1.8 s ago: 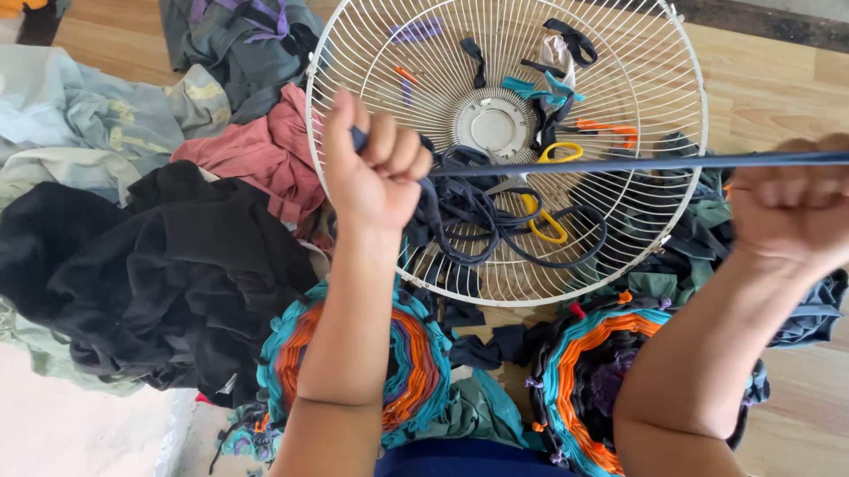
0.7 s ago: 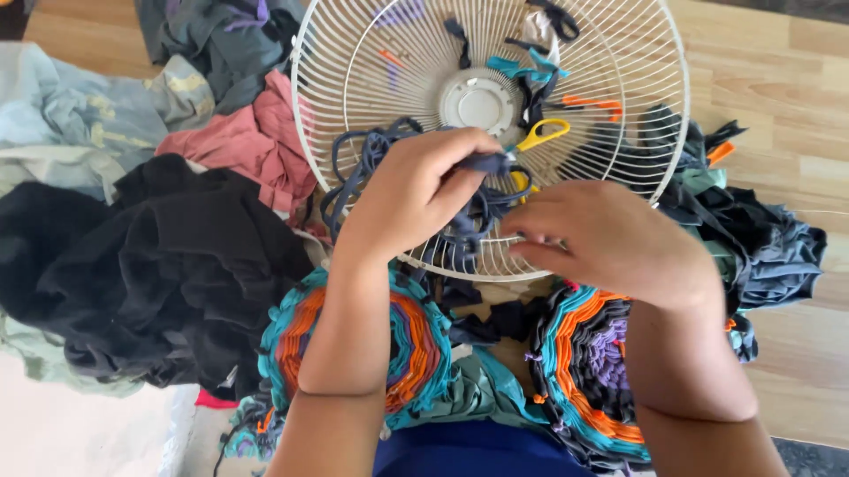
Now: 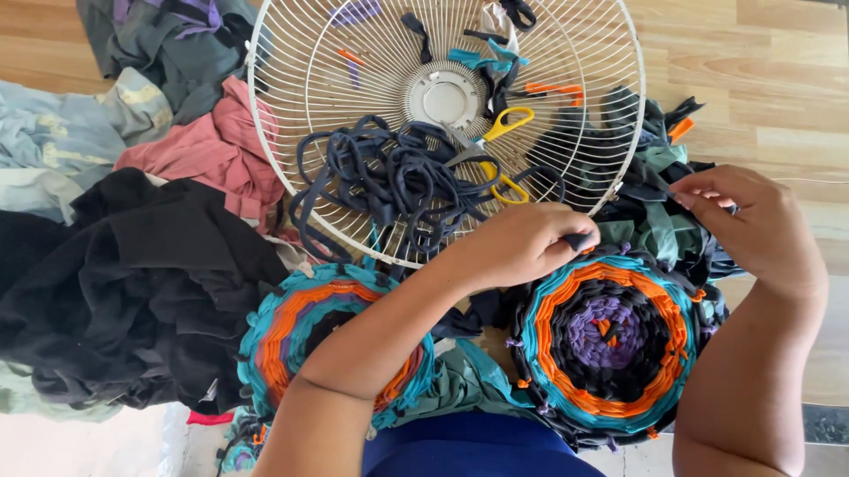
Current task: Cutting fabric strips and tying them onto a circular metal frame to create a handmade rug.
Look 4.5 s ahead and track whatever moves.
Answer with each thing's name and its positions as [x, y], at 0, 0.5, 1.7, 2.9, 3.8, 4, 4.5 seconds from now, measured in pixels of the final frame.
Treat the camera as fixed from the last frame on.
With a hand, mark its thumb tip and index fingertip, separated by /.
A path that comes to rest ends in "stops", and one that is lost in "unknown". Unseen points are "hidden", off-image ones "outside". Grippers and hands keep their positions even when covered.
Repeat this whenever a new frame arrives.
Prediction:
long navy fabric cord: [395, 179] [389, 175] [308, 101] [334, 132] [329, 130] [332, 127] [327, 116]
wide navy fabric strip: [657, 192] [653, 190] [480, 149] [479, 172] [479, 156] [517, 213] [474, 210]
left hand: [576, 250]/[586, 242] [570, 219]/[588, 207] [382, 109]/[392, 77] [493, 172]/[483, 150] [465, 146]/[459, 119] [483, 240]/[503, 197] [473, 186]/[468, 182]
right hand: [684, 200]/[676, 187] [677, 199]/[682, 188] [614, 141]/[602, 125] [561, 175]/[560, 127] [580, 110]/[570, 108] [583, 117]/[574, 116] [490, 159]/[484, 146]

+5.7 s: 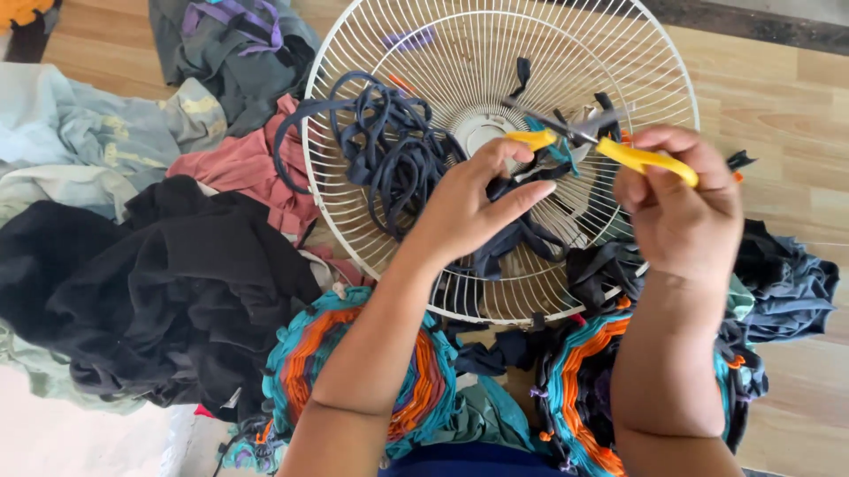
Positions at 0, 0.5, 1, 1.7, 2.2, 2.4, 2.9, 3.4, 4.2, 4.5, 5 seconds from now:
wide navy fabric strip: [507, 236] [514, 231] [508, 246] [533, 205] [534, 209] [528, 185] [532, 184] [538, 209] [561, 203] [568, 215] [552, 200]
yellow-handled scissors: [584, 139] [526, 129] [565, 166] [633, 137] [677, 121] [695, 128] [700, 166] [683, 155] [724, 150] [711, 188] [691, 152]
left hand: [551, 198]/[528, 168] [533, 162]/[527, 160] [552, 206]/[546, 188] [560, 224]/[559, 137] [552, 197]/[557, 158] [514, 149]/[526, 164] [522, 156]/[528, 142] [554, 170]/[556, 153] [561, 192]/[569, 178] [564, 200]/[575, 202] [591, 210]/[575, 172]
right hand: [659, 154]/[650, 144] [571, 174]/[558, 151] [578, 231]/[535, 159] [550, 188]/[586, 134] [596, 159]/[623, 123] [610, 156]/[634, 125] [590, 168]/[653, 151] [574, 175]/[631, 144] [611, 192]/[660, 129] [641, 230]/[658, 160] [600, 190]/[632, 155]

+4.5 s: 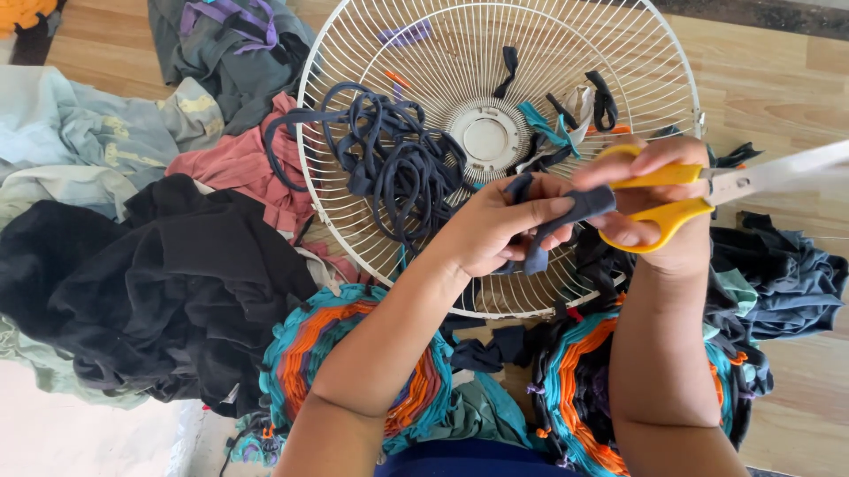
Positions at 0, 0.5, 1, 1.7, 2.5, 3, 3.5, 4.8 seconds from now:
long navy fabric cord: [393, 159] [393, 158] [393, 158] [391, 152] [368, 136] [362, 135] [368, 137] [380, 141]
wide navy fabric strip: [564, 216] [547, 202] [538, 216] [532, 213] [497, 194] [491, 196] [500, 199] [511, 219]
yellow-handled scissors: [703, 189] [680, 153] [718, 146] [689, 144] [571, 192] [562, 198] [558, 200] [592, 222]
left hand: [559, 201]/[571, 203] [585, 211]/[568, 174] [555, 202]/[562, 192] [556, 204]/[555, 186] [501, 174]/[495, 133] [493, 171]/[483, 133] [503, 177]/[502, 134] [512, 214]/[530, 175]
right hand: [637, 231]/[654, 159] [595, 191]/[627, 155] [606, 193]/[651, 124] [576, 184]/[626, 140] [576, 243]/[578, 172] [567, 254]/[563, 185] [562, 254]/[556, 194] [611, 254]/[593, 211]

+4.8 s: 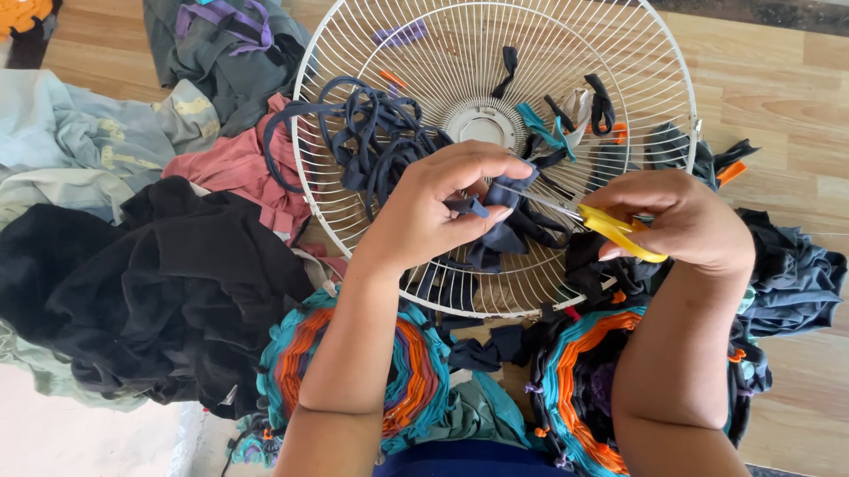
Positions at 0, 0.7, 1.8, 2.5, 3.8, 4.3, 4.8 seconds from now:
long navy fabric cord: [374, 139] [377, 141] [382, 146] [384, 145] [386, 154] stops
wide navy fabric strip: [504, 215] [505, 226] [502, 239] [509, 241] [535, 216] [526, 229] [525, 229]
yellow-handled scissors: [586, 217] [590, 231] [577, 241] [572, 246] [657, 152] [651, 167] [644, 172]
left hand: [506, 210]/[523, 170] [502, 239]/[530, 199] [501, 265]/[534, 226] [507, 271]/[537, 227] [550, 203]/[553, 163] [545, 207]/[542, 185] [537, 195]/[539, 179]
right hand: [606, 249]/[587, 207] [616, 264]/[594, 219] [610, 261]/[578, 231] [602, 273]/[574, 234] [577, 209]/[604, 154] [561, 203]/[605, 163] [555, 204]/[603, 163]

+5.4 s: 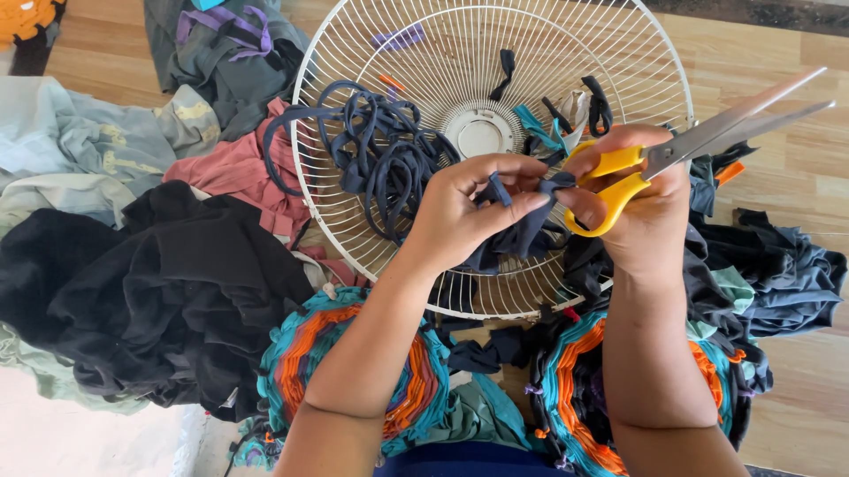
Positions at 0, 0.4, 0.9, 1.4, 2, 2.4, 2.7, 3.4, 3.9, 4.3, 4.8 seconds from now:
wide navy fabric strip: [528, 225] [531, 226] [529, 225] [559, 172] [546, 222] [542, 222] [544, 222] [570, 210] [575, 194] [545, 232] [547, 223]
yellow-handled scissors: [647, 164] [653, 158] [651, 159] [676, 149] [665, 163] [664, 161] [661, 159] [717, 145] [726, 149] [675, 170] [687, 170]
left hand: [535, 200]/[537, 170] [542, 204]/[540, 185] [543, 181]/[534, 171] [555, 210]/[571, 171] [555, 204]/[550, 188] [546, 195]/[544, 180] [552, 200]/[545, 183] [563, 217]/[551, 205] [572, 215]/[556, 205] [572, 220]/[560, 192] [557, 206]/[552, 191]
right hand: [558, 197]/[608, 151] [562, 199]/[609, 151] [559, 181]/[608, 153] [582, 183]/[631, 145] [579, 203]/[620, 161] [572, 191]/[619, 155] [573, 190]/[619, 155] [605, 175]/[659, 141] [607, 171]/[662, 141] [571, 198]/[626, 158] [579, 190]/[636, 156]

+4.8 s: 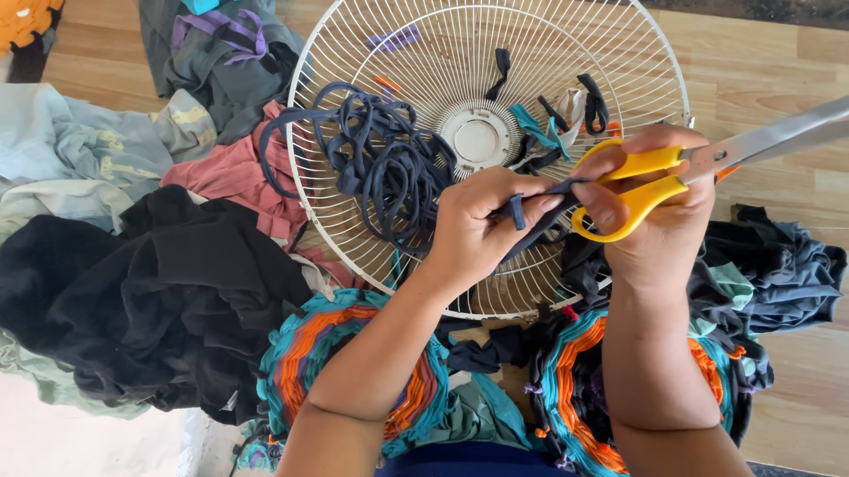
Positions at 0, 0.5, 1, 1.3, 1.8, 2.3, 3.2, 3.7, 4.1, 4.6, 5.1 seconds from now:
wide navy fabric strip: [544, 223] [534, 214] [520, 231] [521, 225] [517, 232] [526, 232] [525, 229] [529, 227] [528, 217] [524, 213] [533, 200]
yellow-handled scissors: [683, 167] [662, 162] [649, 184] [645, 174] [630, 187] [633, 164] [651, 158] [663, 151] [662, 153] [646, 159] [630, 177]
left hand: [554, 205]/[549, 190] [537, 188]/[532, 174] [532, 198]/[537, 177] [533, 198]/[531, 185] [533, 200]/[532, 189] [540, 197]/[540, 177] [541, 195]/[537, 181] [547, 205]/[545, 183] [537, 190]/[535, 177] [530, 181]/[525, 171] [528, 186]/[536, 171]
right hand: [575, 189]/[632, 154] [565, 198]/[619, 150] [558, 199]/[605, 167] [556, 197]/[604, 161] [553, 209]/[589, 173] [557, 199]/[594, 158] [559, 194]/[605, 150] [570, 181]/[619, 144] [565, 192]/[616, 136] [552, 194]/[605, 151] [556, 184]/[603, 160]

